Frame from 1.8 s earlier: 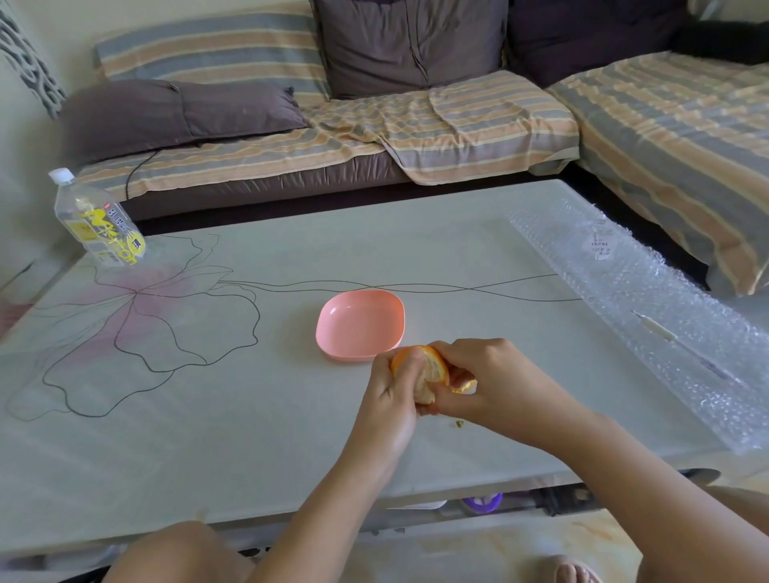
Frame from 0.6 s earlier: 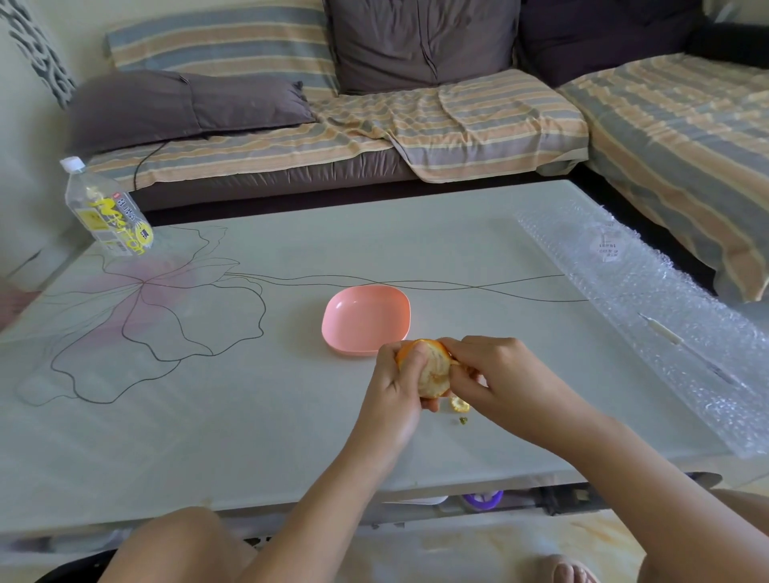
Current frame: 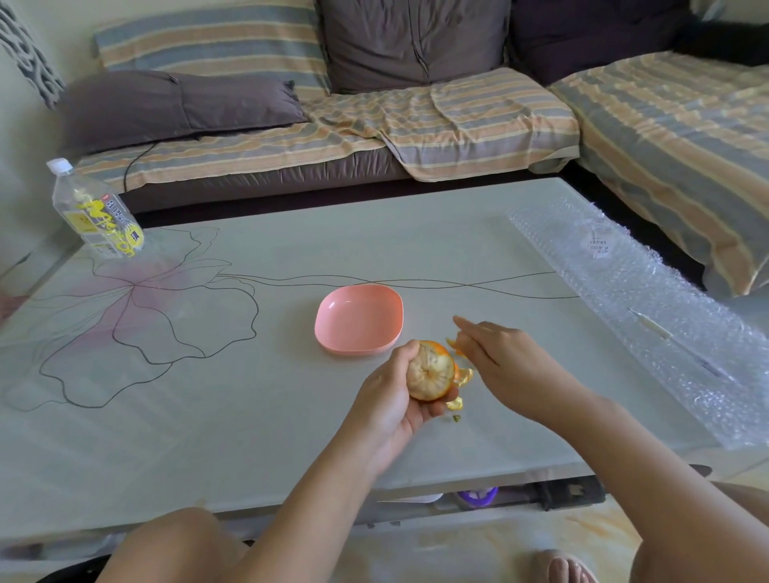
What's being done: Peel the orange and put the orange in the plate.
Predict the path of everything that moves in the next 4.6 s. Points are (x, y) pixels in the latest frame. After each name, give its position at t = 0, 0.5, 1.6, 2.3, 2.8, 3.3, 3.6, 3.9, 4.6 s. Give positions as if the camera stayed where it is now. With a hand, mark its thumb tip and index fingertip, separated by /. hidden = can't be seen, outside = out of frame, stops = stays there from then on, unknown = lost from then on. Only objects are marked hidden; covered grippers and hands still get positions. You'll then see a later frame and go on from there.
orange: (430, 370) (425, 375) (436, 386) (419, 360) (416, 366) (426, 375) (423, 372) (429, 375) (417, 357)
left hand: (422, 342)/(446, 359) (427, 352)/(427, 361) (435, 363)/(433, 368) (405, 340)/(426, 343) (422, 331)/(437, 355) (440, 357)/(434, 355) (437, 349)/(433, 355) (442, 347)/(436, 357) (392, 326)/(432, 340)
right hand: (461, 332)/(449, 322) (441, 372)/(421, 363) (457, 381)/(432, 382) (473, 343)/(452, 334) (430, 364)/(417, 344) (450, 372)/(431, 373) (451, 368)/(427, 366) (456, 369)/(435, 370) (459, 339)/(446, 329)

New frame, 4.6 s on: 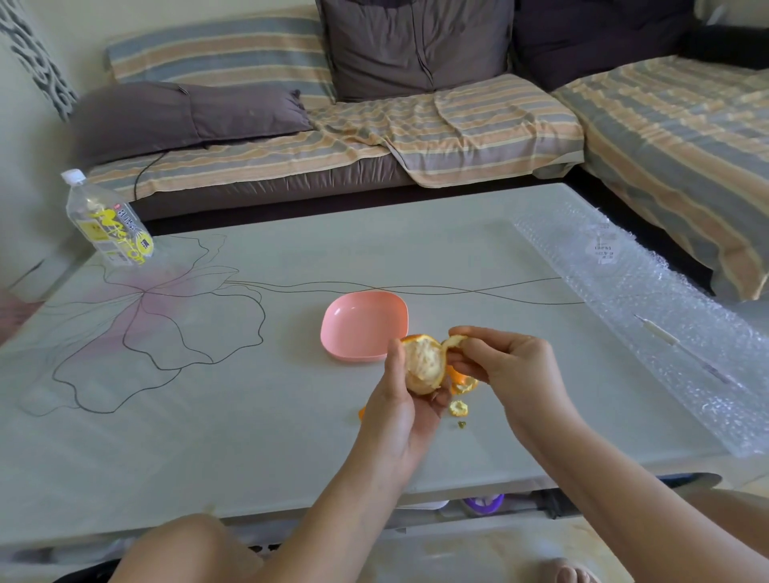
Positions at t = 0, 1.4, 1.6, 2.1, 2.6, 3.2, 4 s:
orange: (422, 364) (418, 379) (417, 377) (431, 389) (437, 394) (418, 377) (417, 370)
small piece of orange peel: hidden hidden hidden hidden (456, 361) (497, 306) (441, 293)
left hand: (397, 333)/(437, 347) (443, 408)/(432, 371) (453, 410)/(435, 369) (462, 430)/(452, 390) (463, 419)/(473, 387) (454, 409)/(456, 360) (448, 378)/(437, 372)
right hand: (464, 346)/(451, 336) (455, 376)/(427, 370) (449, 377)/(420, 360) (466, 380)/(444, 387) (463, 363)/(446, 366) (475, 313)/(477, 320) (437, 360)/(432, 358)

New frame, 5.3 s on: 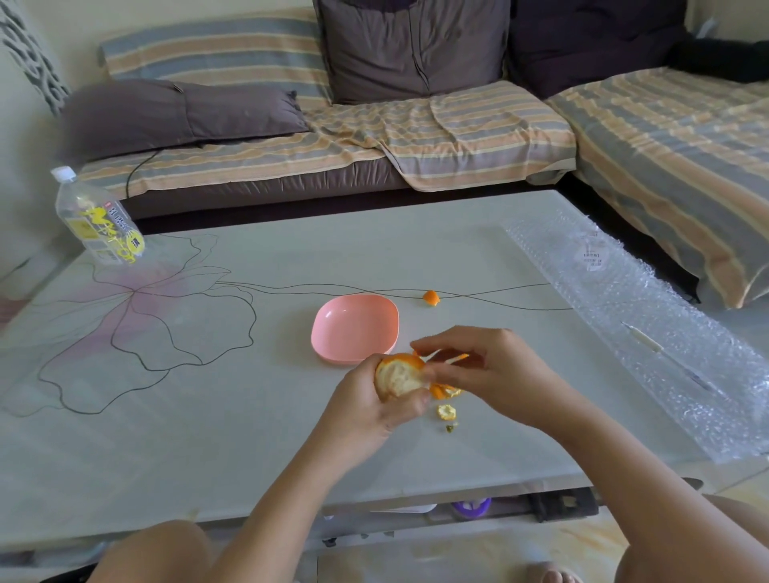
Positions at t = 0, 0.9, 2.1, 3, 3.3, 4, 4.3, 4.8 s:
orange: (401, 377) (403, 387) (414, 379) (394, 373) (401, 390) (401, 401) (404, 394) (397, 384)
left hand: (433, 397)/(417, 374) (432, 411)/(411, 385) (450, 410)/(435, 365) (415, 402)/(407, 355) (416, 423)/(411, 373) (409, 433)/(407, 390) (417, 425)/(411, 379) (421, 411)/(409, 365)
right hand: (421, 370)/(409, 353) (446, 398)/(415, 381) (437, 335)/(436, 366) (402, 388)/(394, 353) (417, 392)/(416, 394) (428, 401)/(449, 411) (429, 385)/(448, 401) (417, 374)/(400, 370)

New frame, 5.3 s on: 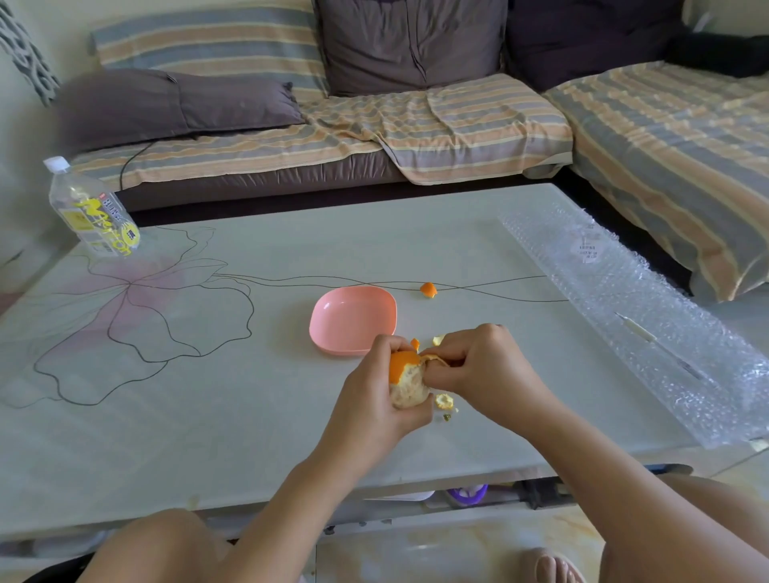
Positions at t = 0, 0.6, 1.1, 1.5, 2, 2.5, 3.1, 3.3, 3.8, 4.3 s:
orange: (408, 377) (401, 367) (402, 364) (407, 350) (411, 342) (412, 349) (424, 353) (433, 364) (417, 348) (406, 349)
left hand: (436, 401)/(419, 352) (446, 394)/(417, 345) (436, 384)/(426, 348) (418, 350)/(441, 332) (420, 340)/(423, 327) (430, 360)/(430, 345) (434, 348)/(437, 337) (436, 356)/(447, 360) (402, 331)/(446, 338) (389, 331)/(421, 339)
right hand: (432, 375)/(454, 386) (420, 356)/(418, 369) (443, 354)/(431, 364) (435, 330)/(444, 349) (424, 324)/(428, 354) (441, 316)/(453, 345) (428, 317)/(432, 343) (435, 324)/(449, 344) (426, 353)/(444, 380) (423, 341)/(418, 311)

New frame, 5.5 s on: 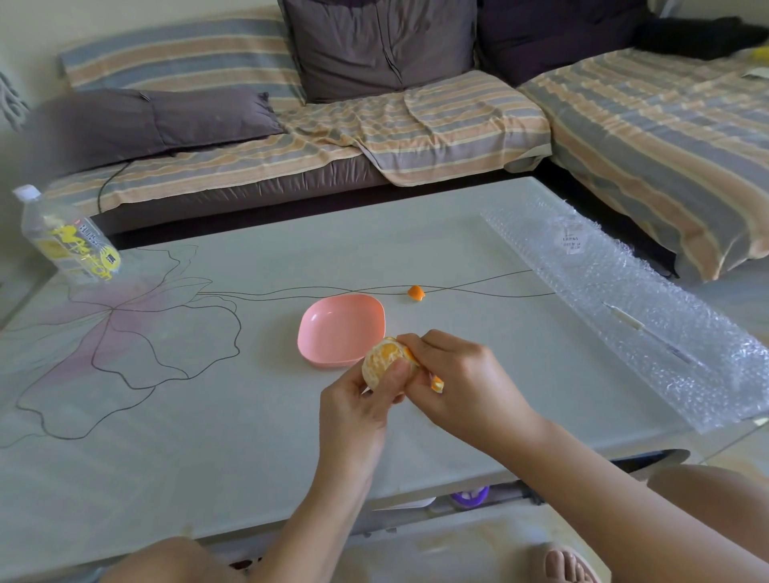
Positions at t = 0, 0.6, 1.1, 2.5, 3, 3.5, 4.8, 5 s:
orange: (389, 365) (391, 362) (386, 351) (390, 357) (403, 380) (396, 377) (401, 415) (402, 409)
left hand: (412, 357)/(413, 361) (421, 360)/(416, 352) (409, 360)/(405, 346) (427, 368)/(411, 351) (437, 407)/(423, 355) (429, 400)/(419, 353) (412, 435)/(425, 427) (386, 402)/(441, 405)
right hand: (413, 368)/(395, 361) (424, 362)/(399, 352) (407, 354)/(401, 357) (431, 356)/(394, 343) (444, 378)/(442, 397) (424, 370)/(418, 395) (443, 425)/(449, 446) (452, 423)/(438, 434)

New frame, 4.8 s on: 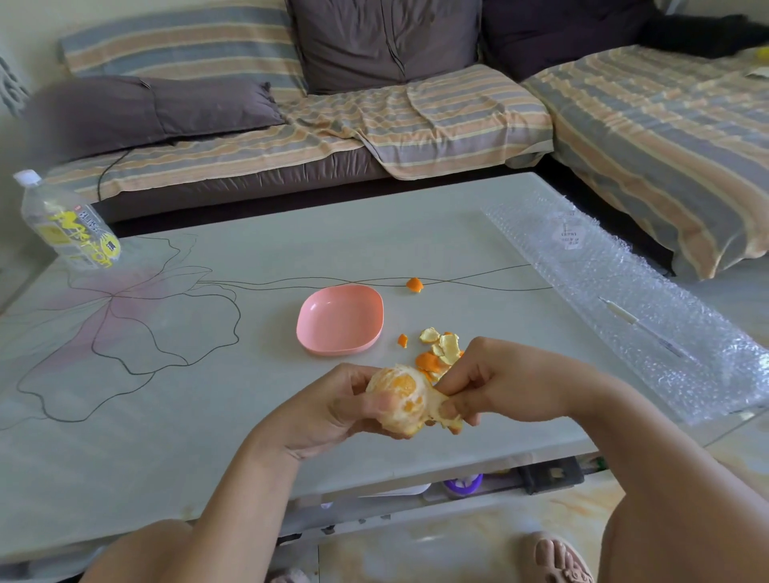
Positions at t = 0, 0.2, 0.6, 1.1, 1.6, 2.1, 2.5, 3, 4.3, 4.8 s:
orange: (398, 400) (399, 394) (399, 369) (363, 335) (371, 320) (386, 335) (384, 335) (387, 335) (401, 330) (390, 335)
left hand: (408, 418)/(420, 412) (383, 384)/(436, 391) (400, 336)/(457, 339) (345, 317)/(395, 322) (356, 312)/(385, 312) (384, 319)/(393, 321) (383, 327)/(397, 323) (401, 335)/(385, 310) (400, 330)/(419, 319) (413, 337)/(402, 322)
right hand: (438, 411)/(443, 431) (447, 408)/(433, 419) (453, 371)/(443, 389) (408, 333)/(390, 332) (437, 310)/(425, 292) (444, 316)/(443, 317) (384, 343)/(387, 324) (404, 338)/(393, 336) (426, 321)/(405, 312) (426, 329)/(398, 326)

